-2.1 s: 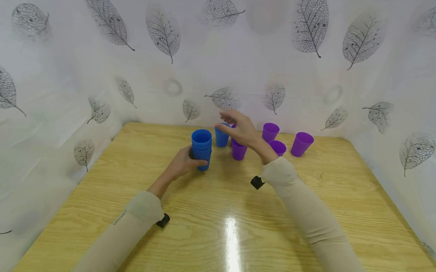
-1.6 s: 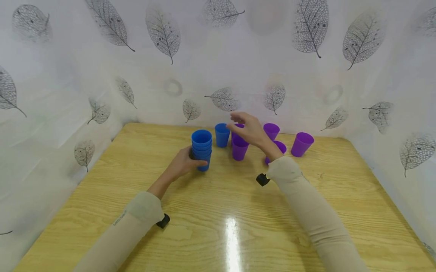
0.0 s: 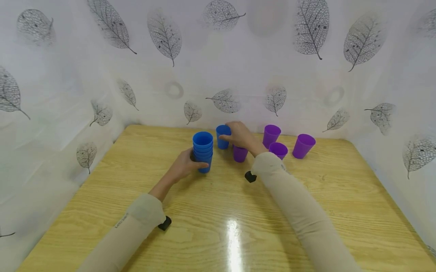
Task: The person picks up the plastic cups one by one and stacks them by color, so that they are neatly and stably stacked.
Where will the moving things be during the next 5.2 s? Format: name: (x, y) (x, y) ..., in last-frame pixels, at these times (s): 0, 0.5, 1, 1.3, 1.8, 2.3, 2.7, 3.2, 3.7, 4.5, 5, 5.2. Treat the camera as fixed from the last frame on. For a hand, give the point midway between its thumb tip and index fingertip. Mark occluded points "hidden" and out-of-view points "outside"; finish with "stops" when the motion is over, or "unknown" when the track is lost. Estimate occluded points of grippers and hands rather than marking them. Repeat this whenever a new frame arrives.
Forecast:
blue plastic cup: (223, 137) (224, 136) (223, 129) (225, 128) (231, 130) (235, 141) (233, 147) (221, 146) (211, 137) (204, 124) (203, 126) (203, 137)
right hand: (222, 131) (222, 129) (223, 123) (224, 121) (230, 123) (234, 134) (232, 140) (219, 139) (209, 128) (202, 115) (201, 119) (202, 123)

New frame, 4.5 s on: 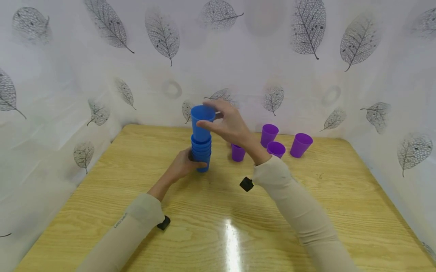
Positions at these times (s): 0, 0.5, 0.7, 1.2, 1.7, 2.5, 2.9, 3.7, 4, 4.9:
stack of blue plastic cups: (201, 156) (201, 156) (201, 153) (201, 153) (202, 152) (202, 152) (201, 151) (201, 143) (199, 140) (190, 134)
blue plastic cup: (202, 123) (202, 126) (201, 136) (201, 136) (201, 136) (201, 136) (201, 135) (200, 127) (199, 125) (189, 119)
left hand: (203, 154) (203, 155) (202, 155) (203, 155) (203, 156) (203, 156) (202, 154) (201, 148) (200, 145) (191, 140)
right hand: (200, 114) (199, 118) (201, 122) (222, 132) (245, 150) (279, 165) (288, 162) (281, 153) (278, 151) (275, 152)

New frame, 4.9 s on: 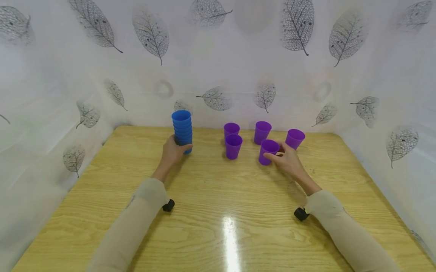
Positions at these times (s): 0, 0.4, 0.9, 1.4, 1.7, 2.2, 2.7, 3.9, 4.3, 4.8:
purple plastic cup: (268, 152) (269, 155) (273, 159) (275, 162) (279, 164) (283, 167) (285, 169) (286, 168) (282, 164) (273, 159)
purple plastic cup: (233, 147) (233, 147) (233, 147) (233, 147) (233, 147) (233, 147) (234, 146) (226, 157) (222, 163) (216, 166)
left hand: (184, 139) (181, 141) (181, 148) (208, 150) (220, 144) (227, 141) (233, 141) (228, 153) (223, 160) (219, 163)
right hand: (268, 149) (268, 153) (272, 157) (276, 159) (279, 162) (283, 166) (284, 169) (285, 167) (281, 163) (272, 157)

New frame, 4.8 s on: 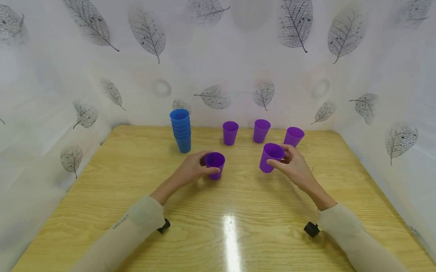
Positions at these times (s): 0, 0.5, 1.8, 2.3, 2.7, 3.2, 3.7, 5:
purple plastic cup: (271, 158) (256, 153) (218, 143) (216, 148) (213, 158) stops
right hand: (271, 155) (256, 148) (217, 139) (214, 144) (220, 145) (240, 146) (265, 148) (301, 143)

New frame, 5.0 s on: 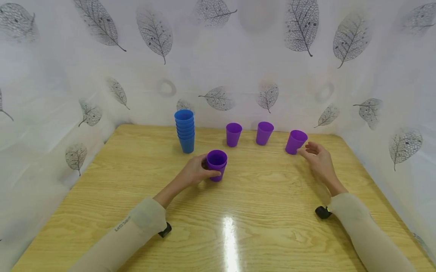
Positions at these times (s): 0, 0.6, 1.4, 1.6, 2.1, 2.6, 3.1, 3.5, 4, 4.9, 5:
purple plastic cup: (296, 142) (296, 142) (295, 144) (295, 144) (294, 148) (288, 153) (278, 156) (269, 159) (257, 157) (237, 146) (234, 144)
right hand: (304, 146) (297, 140) (295, 139) (295, 140) (295, 143) (288, 149) (277, 151) (268, 154) (256, 153) (235, 142) (232, 140)

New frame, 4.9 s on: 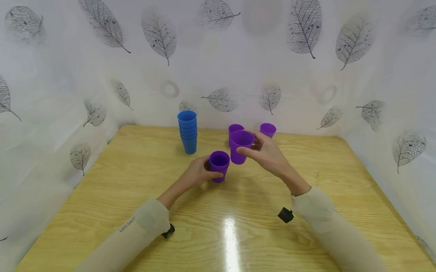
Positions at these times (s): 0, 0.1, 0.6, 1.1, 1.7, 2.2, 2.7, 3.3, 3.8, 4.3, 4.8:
purple plastic cup: (240, 147) (238, 145) (223, 144) (221, 148) (220, 157) stops
right hand: (238, 142) (235, 141) (221, 139) (219, 144) (230, 145) (244, 149) (264, 150) (287, 142) (282, 137) (273, 132) (266, 131)

